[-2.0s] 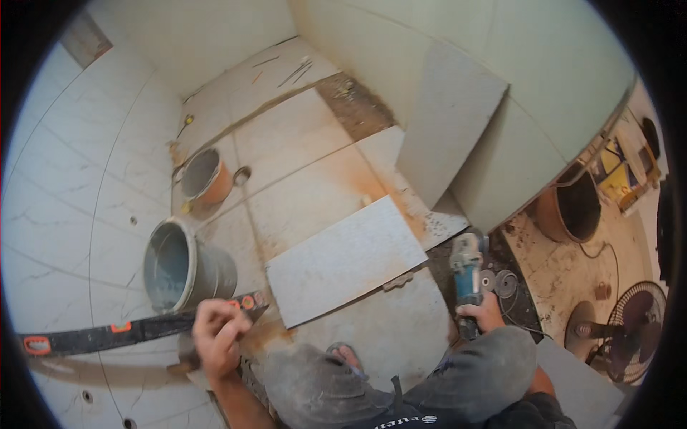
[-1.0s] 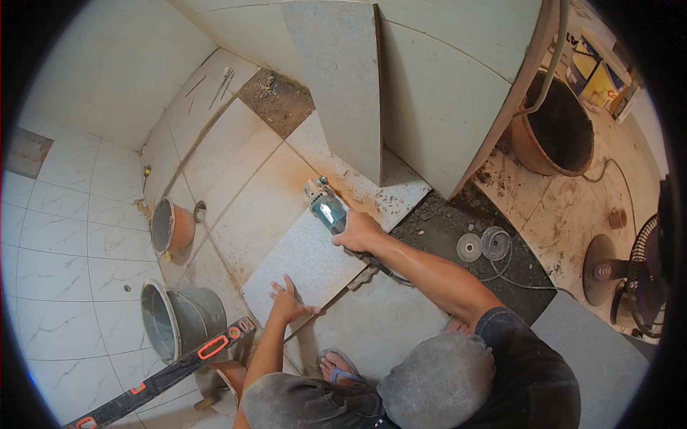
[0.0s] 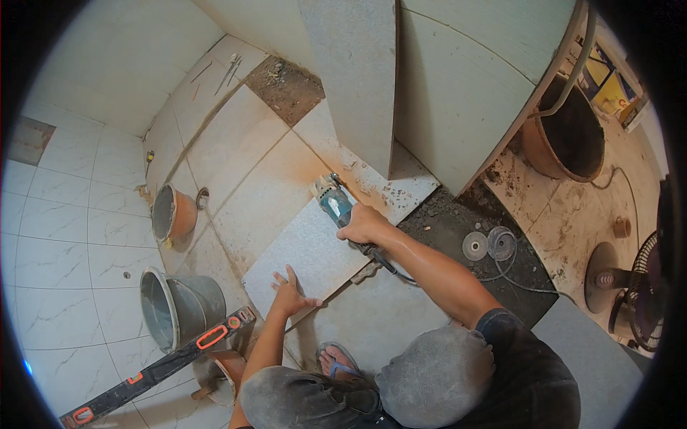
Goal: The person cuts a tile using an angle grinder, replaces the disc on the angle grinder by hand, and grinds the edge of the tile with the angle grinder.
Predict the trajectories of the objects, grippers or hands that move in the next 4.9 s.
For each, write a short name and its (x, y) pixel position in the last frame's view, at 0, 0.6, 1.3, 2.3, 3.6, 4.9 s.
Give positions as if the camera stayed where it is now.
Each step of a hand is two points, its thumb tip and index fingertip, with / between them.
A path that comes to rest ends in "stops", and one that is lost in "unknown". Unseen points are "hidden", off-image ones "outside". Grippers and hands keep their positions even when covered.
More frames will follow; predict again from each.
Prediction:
teal angle grinder: (337, 207) (347, 214) (354, 226) (361, 233) (370, 242) (379, 252)
shiny metal cutting disc: (336, 180) (345, 187) (353, 196) (360, 204) (369, 213) (376, 222)
right hand: (343, 236)/(358, 225) (353, 246)/(368, 233) (361, 258)/(377, 245) (369, 267)/(385, 252) (377, 277)/(394, 260) (385, 288)/(402, 263)

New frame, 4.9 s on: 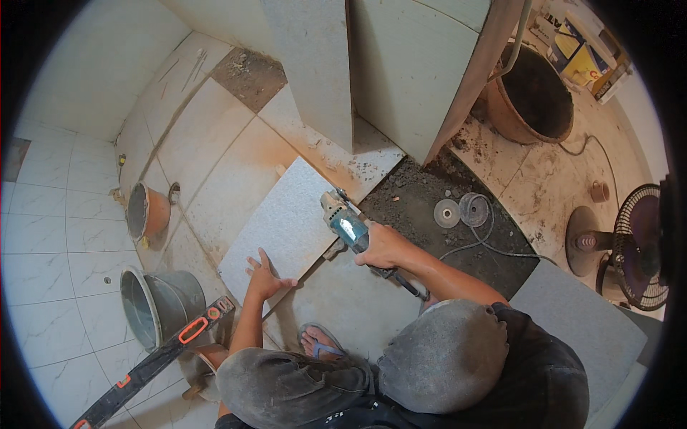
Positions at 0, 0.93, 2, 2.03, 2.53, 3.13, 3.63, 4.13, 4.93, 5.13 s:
teal angle grinder: (349, 226) (356, 233) (347, 224) (347, 223) (332, 209) (315, 191) (308, 189) (327, 206) (337, 218) (343, 222)
shiny metal cutting disc: (343, 196) (351, 202) (342, 194) (343, 194) (329, 181) (312, 166) (307, 163) (323, 179) (333, 188) (338, 192)
right hand: (358, 262)/(374, 236) (367, 269)/(382, 248) (357, 258)/(373, 241) (356, 257)/(372, 240) (342, 244)/(359, 228) (323, 223)/(339, 209) (315, 219)/(330, 205) (336, 240)/(352, 225) (349, 253)/(366, 236) (354, 257)/(369, 234)

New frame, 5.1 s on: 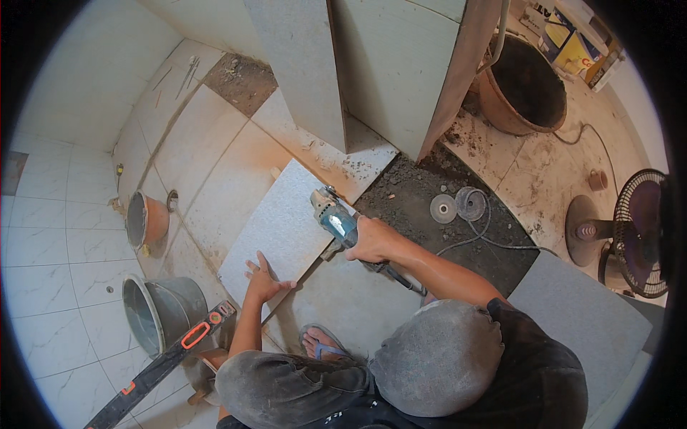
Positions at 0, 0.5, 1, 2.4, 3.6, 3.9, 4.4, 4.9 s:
teal angle grinder: (338, 222) (348, 229) (353, 235) (343, 257) (347, 258) (345, 261) (351, 254) (373, 226)
shiny metal cutting disc: (332, 192) (340, 198) (345, 203) (320, 217) (324, 215) (322, 219) (328, 208) (359, 188)
right hand: (350, 256)/(366, 233) (357, 264)/(373, 242) (364, 270)/(379, 248) (351, 289)/(356, 263) (352, 291)/(355, 273) (352, 292)/(355, 273) (354, 286)/(355, 264) (377, 254)/(387, 239)

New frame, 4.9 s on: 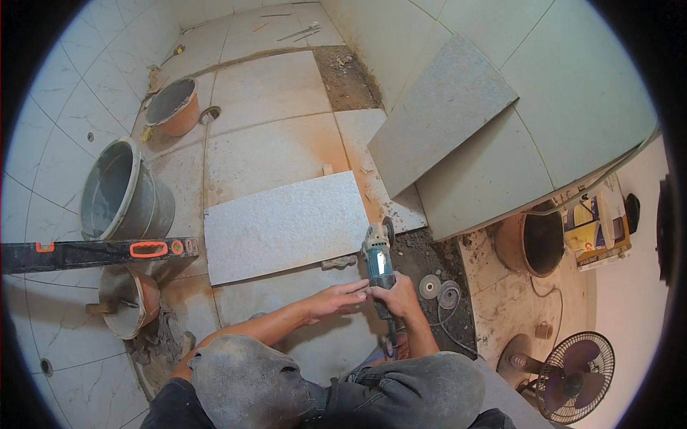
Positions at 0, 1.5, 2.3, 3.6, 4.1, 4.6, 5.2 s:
teal angle grinder: (379, 266) (374, 267) (376, 267) (329, 296) (331, 304) (332, 303) (332, 309)
shiny metal cutting disc: (389, 231) (378, 231) (380, 232) (347, 253) (352, 262) stops
left hand: (363, 295)/(366, 282) (356, 291)/(365, 286) (357, 288)/(367, 286) (314, 255)/(344, 267) (324, 263)/(348, 269) (325, 264)/(347, 272) (324, 267)/(347, 276)
right hand: (370, 289)/(379, 283) (369, 295)/(379, 284) (370, 297)/(379, 284) (346, 268)/(350, 233) (352, 259)/(350, 240) (352, 257)/(347, 237) (343, 271)/(348, 239)

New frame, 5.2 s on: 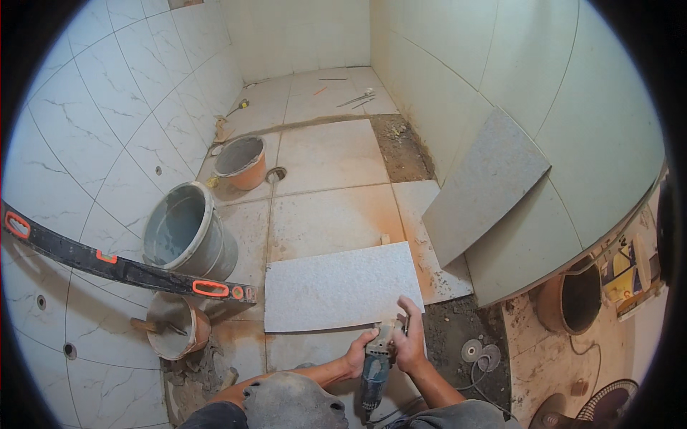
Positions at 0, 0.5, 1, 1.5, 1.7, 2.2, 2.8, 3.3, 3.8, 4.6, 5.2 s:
teal angle grinder: (377, 366) (375, 366) (370, 360) (376, 364) (373, 366) (373, 368) (371, 361) (383, 334) (370, 348) (350, 369) (344, 360)
shiny metal cutting disc: (401, 326) (396, 324) (390, 321) (399, 334) (397, 334) (399, 333) (394, 338) (399, 334) (427, 328) (464, 317) (464, 317)
small metal lock nut: hidden hidden (398, 322) (405, 332) (405, 333) (409, 336) hidden hidden hidden hidden hidden
left hand: (374, 328)/(395, 337) (367, 326)/(391, 335) (360, 318)/(390, 332) (369, 323)/(393, 339) (369, 326)/(393, 340) (369, 328)/(390, 342) (371, 326)/(386, 342) (362, 321)/(386, 340) (353, 330)/(380, 350) (345, 326)/(372, 351) (342, 323)/(365, 346)
right hand: (392, 331)/(399, 303) (389, 328)/(392, 310) (402, 323)/(402, 323) (406, 331)/(406, 326) (404, 337)/(406, 322) (405, 336)/(404, 332) (401, 333)/(402, 333) (404, 329)/(403, 336) (401, 340)/(397, 340) (478, 353)/(487, 348) (463, 343)/(470, 343)

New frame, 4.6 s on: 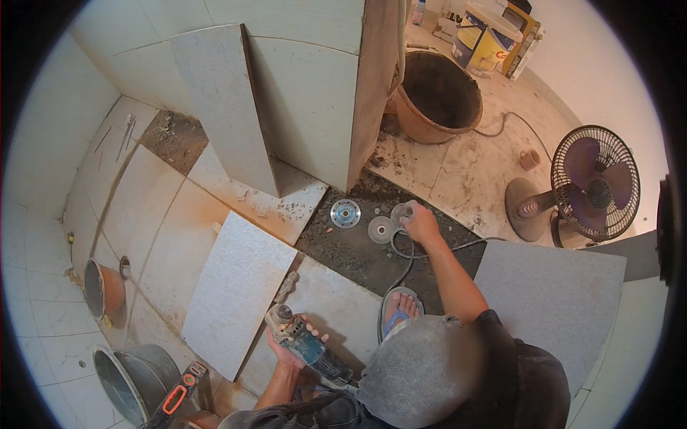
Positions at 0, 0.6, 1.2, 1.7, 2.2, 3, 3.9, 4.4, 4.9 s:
teal angle grinder: (305, 345) (294, 344) (318, 346) (319, 353) (320, 356) (315, 345) stops
grey grinding disc: (381, 230) (369, 226) (281, 326) (280, 327) (282, 330) (285, 311) stops
small metal lock nut: hidden hidden hidden hidden hidden (275, 305) (277, 322) stops
left hand: (265, 320)/(302, 317) (261, 321)/(294, 319) (276, 314)/(307, 307) (281, 315)/(312, 318) (287, 316)/(317, 322) (276, 313)/(307, 315) (272, 311)/(305, 312) (271, 311)/(306, 305) (272, 311)/(306, 312)
right hand: (396, 222)/(402, 209) (371, 230)/(379, 223) (291, 315)/(300, 314) (286, 315)/(297, 311) (292, 320)/(298, 305) (279, 301)/(270, 291) (290, 323)/(272, 321) (285, 325)/(282, 308) (287, 327)/(277, 314)

